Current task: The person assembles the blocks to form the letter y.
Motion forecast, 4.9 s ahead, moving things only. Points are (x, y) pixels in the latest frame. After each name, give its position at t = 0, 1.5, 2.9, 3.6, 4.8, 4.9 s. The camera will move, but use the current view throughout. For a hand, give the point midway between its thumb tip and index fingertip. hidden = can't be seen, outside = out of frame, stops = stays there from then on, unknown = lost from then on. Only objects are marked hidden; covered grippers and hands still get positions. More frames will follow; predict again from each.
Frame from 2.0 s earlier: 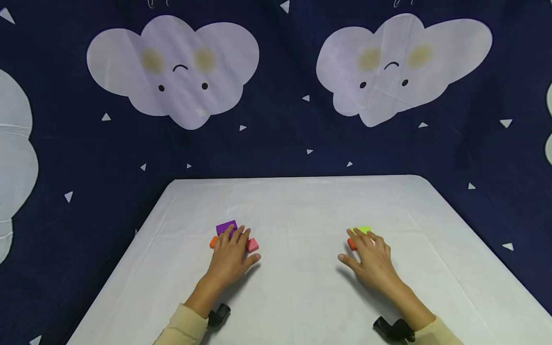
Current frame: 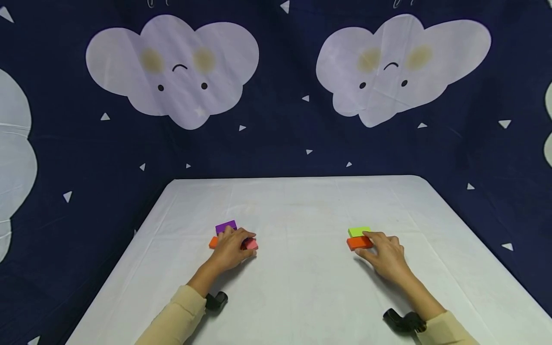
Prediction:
small pink block: (251, 244) (254, 247) (280, 256) (287, 257) (293, 257) (293, 258)
orange rectangular block: (359, 243) (354, 245) (332, 246) (323, 245) (309, 245) (309, 245)
left hand: (255, 245) (257, 248) (283, 255) (290, 257) stops
right hand: (362, 242) (362, 244) (338, 245) (328, 242) (314, 241) (315, 241)

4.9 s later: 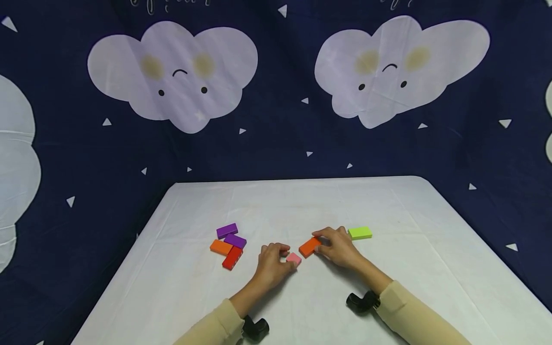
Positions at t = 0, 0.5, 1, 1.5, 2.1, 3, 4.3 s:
left hand: (294, 258) (292, 259) (294, 261) (296, 260) (297, 258) (298, 253) (304, 243)
right hand: (315, 243) (316, 244) (314, 245) (314, 245) (313, 242) (311, 238) (331, 232)

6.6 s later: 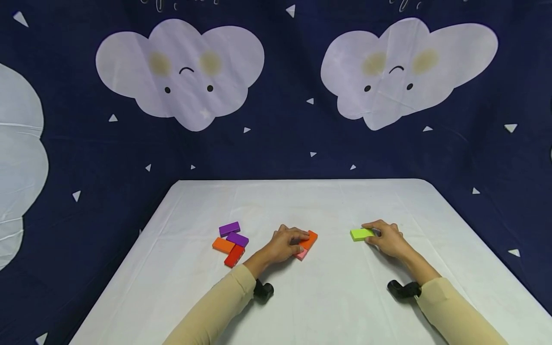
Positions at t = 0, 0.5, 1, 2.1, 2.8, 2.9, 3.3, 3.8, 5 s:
lime green block: (362, 234) (362, 233) (354, 228) (330, 227) (324, 228) stops
right hand: (366, 233) (366, 232) (358, 227) (334, 225) (328, 226) (328, 226) (330, 223) (332, 219) (327, 223)

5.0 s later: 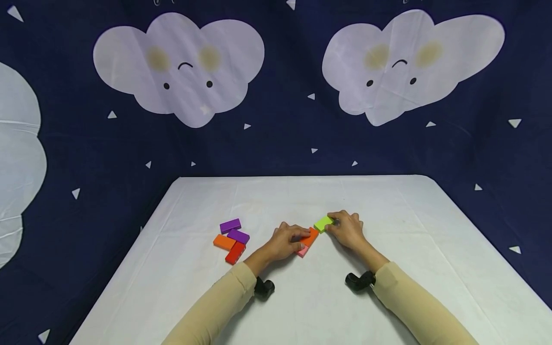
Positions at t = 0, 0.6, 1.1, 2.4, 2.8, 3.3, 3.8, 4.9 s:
left hand: (308, 241) (309, 241) (308, 241) (309, 239) (301, 231) (279, 230) (260, 232) (231, 245)
right hand: (328, 220) (325, 220) (323, 221) (327, 220) (324, 225) (316, 231) (309, 234) (309, 235)

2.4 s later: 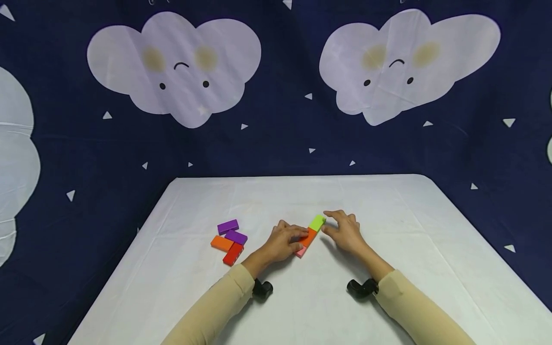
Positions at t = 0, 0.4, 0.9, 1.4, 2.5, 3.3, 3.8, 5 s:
red rectangular block: (233, 253) (233, 253) (233, 253) (233, 253) (233, 253) (233, 253) (232, 254) (265, 238)
left hand: (307, 240) (298, 231) (277, 231) (257, 233) (229, 246) (231, 258) (230, 258) (263, 238)
right hand: (324, 220) (322, 225) (313, 231) (307, 234) stops

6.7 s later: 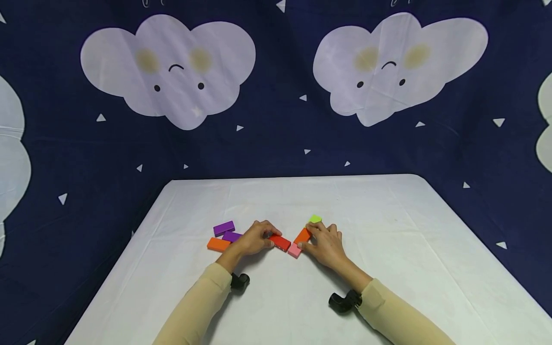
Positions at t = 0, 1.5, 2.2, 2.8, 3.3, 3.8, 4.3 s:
left hand: (278, 240) (279, 238) (280, 237) (281, 235) (268, 231) (245, 235) (237, 237)

